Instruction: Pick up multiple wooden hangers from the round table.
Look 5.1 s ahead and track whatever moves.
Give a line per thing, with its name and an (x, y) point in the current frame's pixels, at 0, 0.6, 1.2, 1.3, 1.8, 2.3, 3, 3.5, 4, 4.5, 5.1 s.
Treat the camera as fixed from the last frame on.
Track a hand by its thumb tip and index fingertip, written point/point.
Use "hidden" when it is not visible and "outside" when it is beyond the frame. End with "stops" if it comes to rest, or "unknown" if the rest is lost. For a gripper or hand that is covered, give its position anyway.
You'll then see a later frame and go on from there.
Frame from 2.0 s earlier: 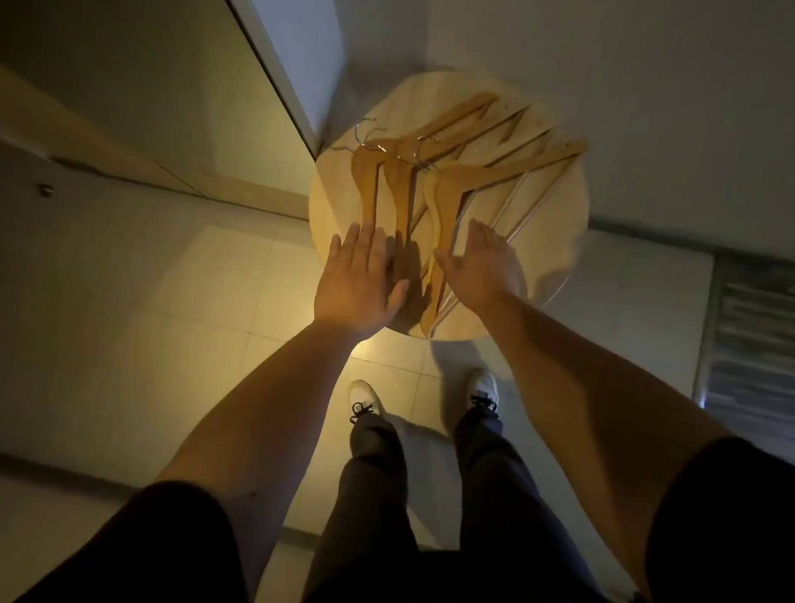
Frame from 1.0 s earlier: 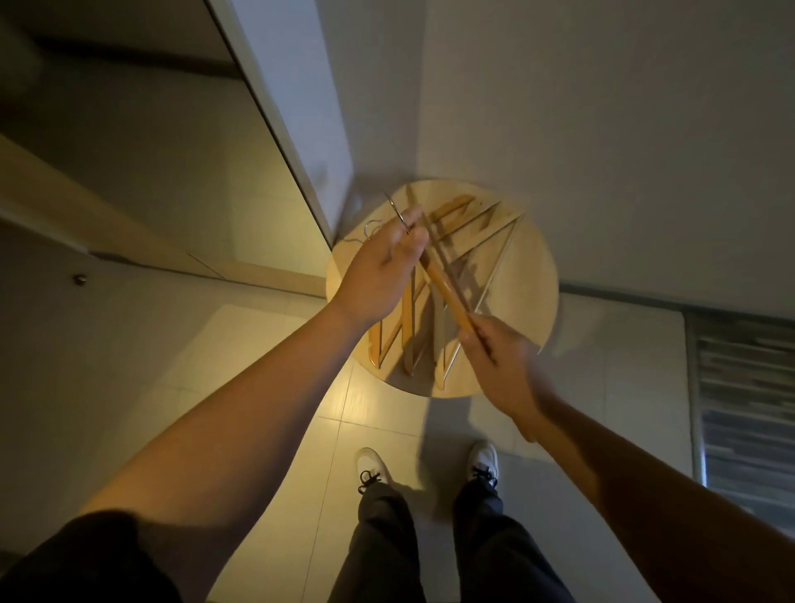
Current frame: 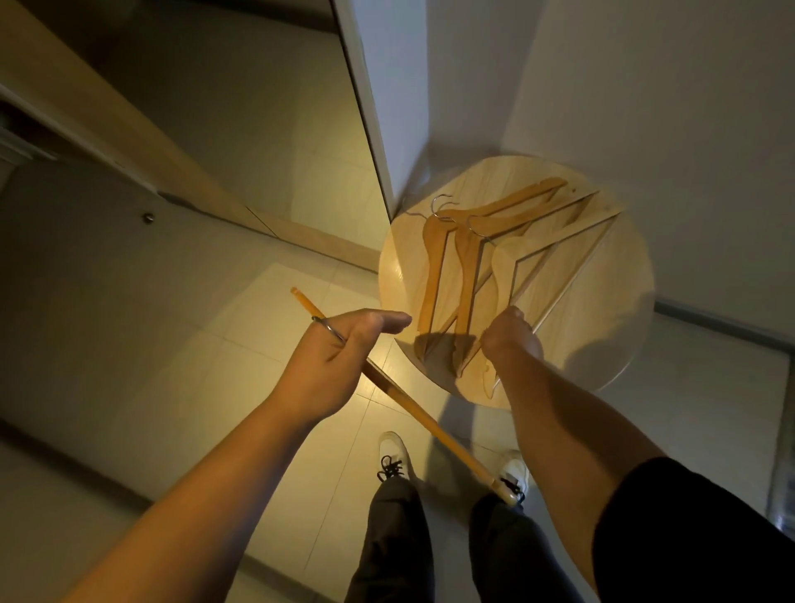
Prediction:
brown wooden hanger: (385, 383) (402, 384) (400, 343) (393, 342) (355, 357) (295, 382) (380, 370) (397, 328) (338, 374) (295, 384) (295, 431)
pale wooden hanger: (508, 255) (534, 217) (413, 342) (409, 336) (349, 310) (264, 344) (369, 385) (407, 335) (342, 382) (265, 371) (247, 529)
brown wooden hanger: (471, 236) (471, 236) (471, 236) (471, 236) (471, 236) (464, 238) (447, 249) (429, 279) (358, 352) (304, 362) (311, 416)
brown wooden hanger: (439, 229) (439, 229) (439, 229) (439, 229) (439, 229) (439, 229) (439, 229) (439, 229) (439, 229) (432, 234) (407, 258)
left hand: (373, 312)/(412, 317) (396, 280)/(420, 247) (381, 227)/(399, 186) (369, 225)/(392, 189) (338, 271)/(375, 259) (264, 304)/(303, 290) (340, 244)/(374, 203) (367, 177)/(414, 142) (320, 278)/(366, 287) (277, 315)/(317, 315) (217, 304)/(277, 253)
right hand: (492, 332)/(510, 320) (574, 338)/(559, 335) (493, 387)/(480, 400) (482, 382)/(470, 393) (430, 325)/(430, 340) (462, 319)/(480, 311) (538, 346)/(529, 375) (527, 347)/(530, 394) (449, 292)/(458, 304) (435, 315)/(444, 302) (536, 361)/(524, 381)

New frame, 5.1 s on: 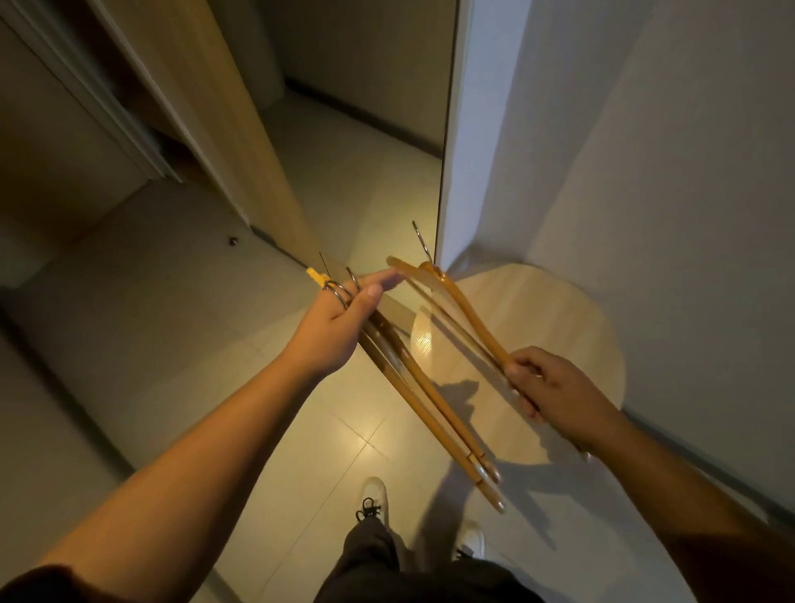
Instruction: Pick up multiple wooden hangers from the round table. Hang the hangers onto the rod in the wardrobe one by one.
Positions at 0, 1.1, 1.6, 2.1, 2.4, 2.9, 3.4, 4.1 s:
brown wooden hanger: (379, 361) (101, 311) outside outside outside outside outside outside
pale wooden hanger: (388, 353) (111, 304) outside outside outside outside outside outside
brown wooden hanger: (397, 346) (19, 285) outside outside outside outside outside outside
brown wooden hanger: (453, 296) (134, 287) outside outside outside outside outside outside
left hand: (375, 284)/(402, 272) (54, 200)/(92, 206) outside outside outside outside outside outside
right hand: (509, 365)/(501, 376) (130, 346)/(138, 339) outside/(2, 239) outside outside outside outside outside

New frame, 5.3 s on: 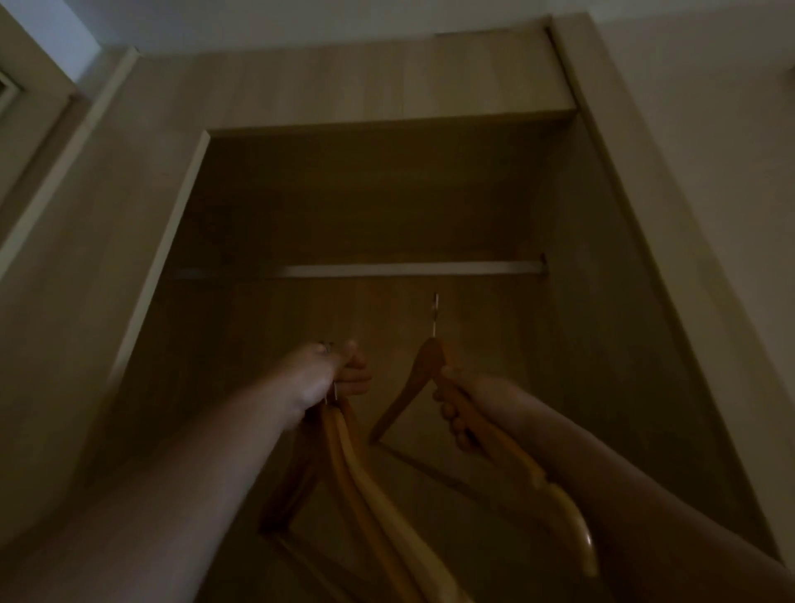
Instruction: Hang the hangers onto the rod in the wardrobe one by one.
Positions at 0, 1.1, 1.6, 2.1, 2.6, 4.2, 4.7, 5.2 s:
brown wooden hanger: (330, 450) (312, 460) (313, 479) (311, 508) (310, 517) hidden hidden (250, 547)
pale wooden hanger: (348, 450) (334, 457) (334, 477) (329, 508) (313, 520) hidden hidden (257, 547)
brown wooden hanger: (355, 438) (327, 454) (328, 473) (334, 496) (338, 504) (425, 298) (424, 309) (423, 322)
brown wooden hanger: (434, 364) (488, 312) (494, 323) (468, 325) stops
left hand: (352, 342)/(368, 367) (342, 369)/(354, 388) (343, 391)/(352, 412) (336, 406)/(350, 429) (332, 401)/(347, 427) unknown
right hand: (442, 371)/(438, 400) (479, 300)/(467, 314) (495, 311)/(488, 329) (553, 392)/(542, 396) (329, 538)/(323, 572) (424, 294)/(411, 302) unknown

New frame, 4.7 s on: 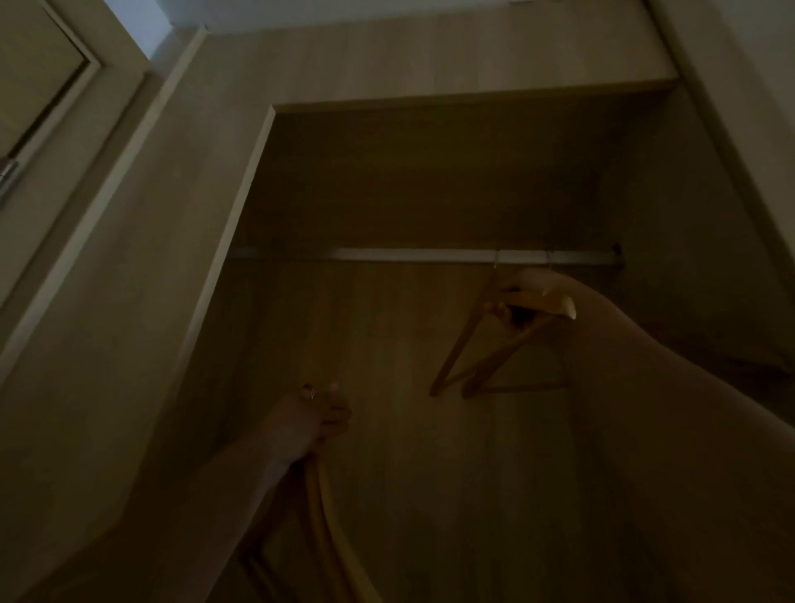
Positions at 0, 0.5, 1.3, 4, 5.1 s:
brown wooden hanger: hidden (310, 525) (336, 514) (259, 537) (313, 373)
pale wooden hanger: hidden (322, 532) (337, 514) (389, 311) (389, 311)

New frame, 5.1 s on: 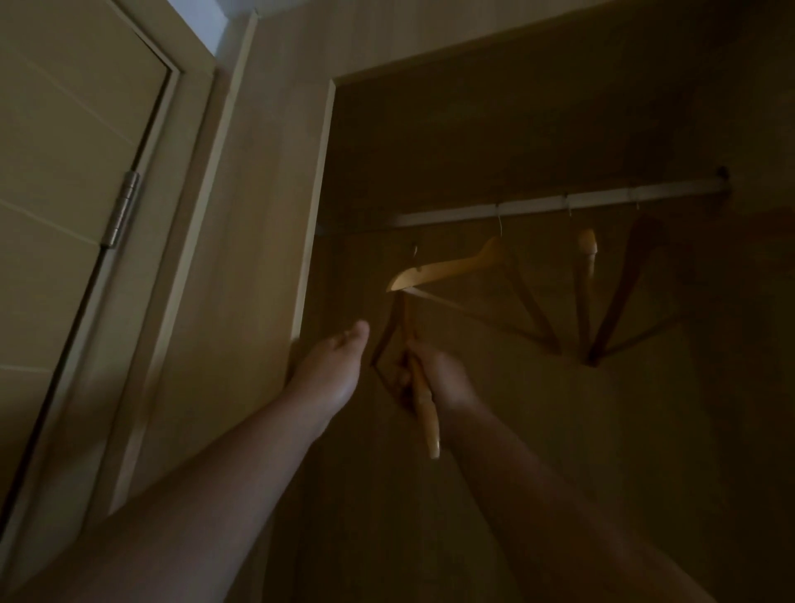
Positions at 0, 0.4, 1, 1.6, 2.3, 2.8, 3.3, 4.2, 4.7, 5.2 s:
brown wooden hanger: (407, 333) (414, 273) (419, 270) (425, 266) (427, 268) (414, 263) stops
pale wooden hanger: (493, 256) (493, 256) (493, 256) (493, 256) (493, 256) (493, 256) (493, 256) (524, 261) (506, 259) (483, 263)
left hand: (363, 318)/(357, 329) (366, 339)/(349, 346) (377, 424)/(363, 418) (393, 372)/(385, 346) (445, 320)/(448, 307) (440, 323)/(439, 314) (428, 326)/(429, 320) (435, 349)/(426, 322) (540, 319)/(543, 296) (506, 315)/(517, 280)
right hand: (408, 344)/(396, 357) (410, 272)/(400, 276) (428, 273)/(423, 271) (467, 285)/(452, 278) (463, 290)/(456, 288) (472, 294)/(467, 291) (465, 296)/(459, 288) (579, 271)/(577, 270) (564, 274)/(565, 278) (533, 278)/(534, 276)

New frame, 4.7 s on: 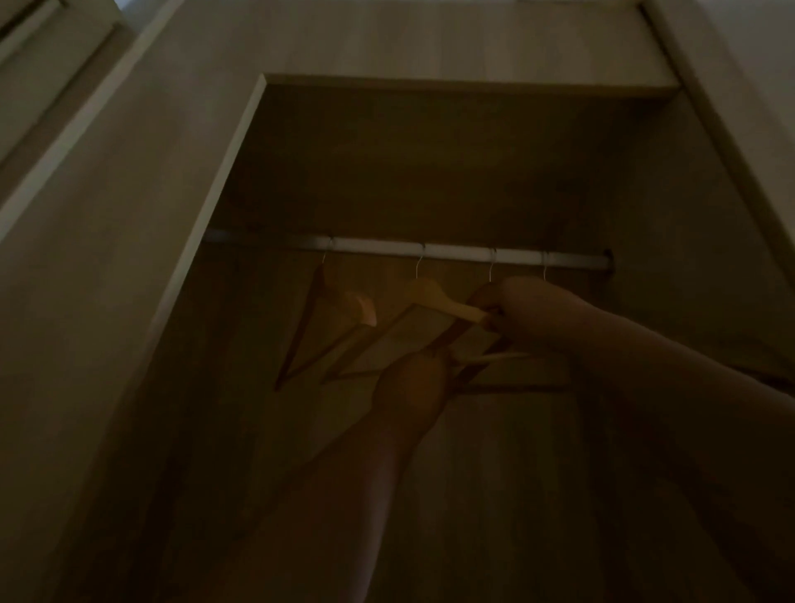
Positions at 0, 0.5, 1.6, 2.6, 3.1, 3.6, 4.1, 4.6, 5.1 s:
pale wooden hanger: (427, 296) (402, 298) (412, 296) stops
brown wooden hanger: (487, 296) (487, 296) (509, 303) (472, 301) stops
left hand: (453, 365)/(457, 342) (419, 358)/(434, 322) (524, 431)/(522, 372) (508, 389)/(525, 349) (562, 445)/(555, 420) (598, 388)/(580, 364) (610, 411)/(589, 372) (622, 432)/(599, 371) (609, 431)/(579, 370)
right hand: (480, 322)/(481, 326) (451, 321)/(451, 320) (583, 346)/(585, 331) (570, 294)/(581, 309) (653, 325)/(657, 313) (658, 321)/(650, 314) (640, 336)/(638, 338) (640, 335)/(632, 332) (635, 338)/(621, 341)

